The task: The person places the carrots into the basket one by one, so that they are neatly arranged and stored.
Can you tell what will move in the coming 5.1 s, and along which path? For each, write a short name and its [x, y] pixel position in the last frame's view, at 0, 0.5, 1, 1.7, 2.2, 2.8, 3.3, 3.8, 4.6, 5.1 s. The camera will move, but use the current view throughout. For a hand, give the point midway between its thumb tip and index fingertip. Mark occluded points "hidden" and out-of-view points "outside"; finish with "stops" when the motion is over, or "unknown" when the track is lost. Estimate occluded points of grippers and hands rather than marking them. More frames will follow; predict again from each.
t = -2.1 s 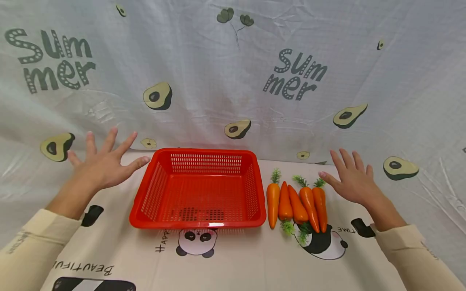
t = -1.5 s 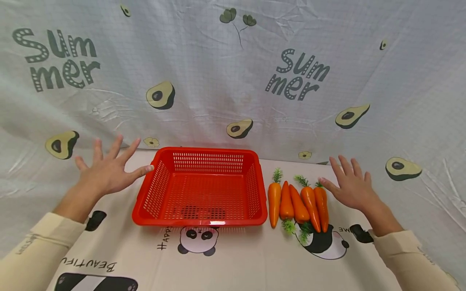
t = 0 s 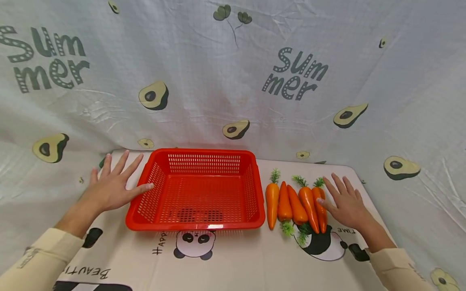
orange toy carrot with green leaves: [320, 208] [320, 208] [320, 208] [320, 208] [321, 207] [322, 208] [327, 205] [325, 198] [310, 186] [302, 181]

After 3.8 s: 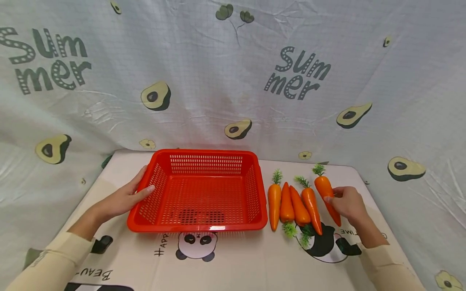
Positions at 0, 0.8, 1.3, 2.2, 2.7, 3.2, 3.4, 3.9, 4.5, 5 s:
orange toy carrot with green leaves: [328, 198] [313, 186] [304, 181] [279, 172] [268, 168] [255, 165] [251, 166] [240, 164] [231, 164] [223, 163]
right hand: [326, 196] [308, 184] [298, 180] [275, 172] [264, 169] [252, 167] [248, 166] [236, 165] [228, 164] [220, 164]

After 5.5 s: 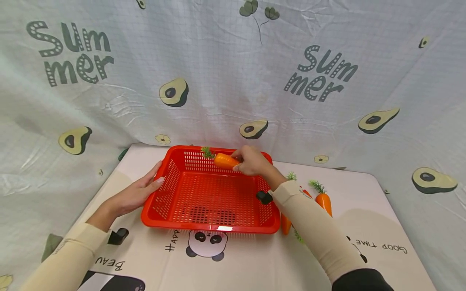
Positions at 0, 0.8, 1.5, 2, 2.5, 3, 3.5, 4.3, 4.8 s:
orange toy carrot with green leaves: [232, 163] [225, 165] [221, 168] [220, 172] [221, 176] [221, 178] stops
right hand: [228, 164] [222, 165] [218, 168] [217, 172] [219, 176] [221, 173] [227, 161] [257, 157] [284, 161]

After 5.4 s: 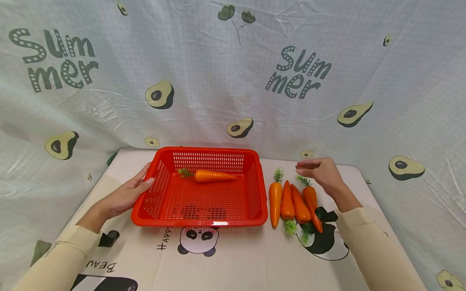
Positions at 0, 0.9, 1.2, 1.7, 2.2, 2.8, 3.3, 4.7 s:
orange toy carrot with green leaves: [312, 206] [312, 206] [312, 206] [313, 207] [317, 204] [311, 190] [296, 181] [258, 171]
right hand: [293, 168] [314, 191] [314, 198] [309, 201] [314, 199] [306, 184] [289, 176] [250, 169]

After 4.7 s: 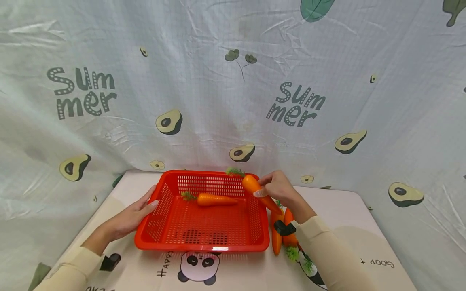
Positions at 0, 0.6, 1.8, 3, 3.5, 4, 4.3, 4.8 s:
orange toy carrot with green leaves: [260, 192] [246, 191] [222, 193] [215, 194] [214, 196] [213, 199] stops
right hand: [252, 190] [238, 187] [215, 191] [208, 193] [208, 196] [207, 199] stops

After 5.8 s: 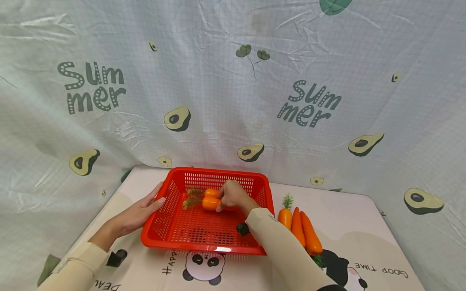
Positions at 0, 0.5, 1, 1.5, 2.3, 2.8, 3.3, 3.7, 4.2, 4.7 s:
orange toy carrot with green leaves: [310, 234] [310, 234] [310, 234] [310, 234] [310, 234] [310, 234] [312, 240] [312, 239] [312, 232] [305, 225]
right hand: [213, 204] [215, 206] [228, 191] [250, 188] [298, 213] [306, 230] [306, 234] [306, 235] [307, 227] [301, 221]

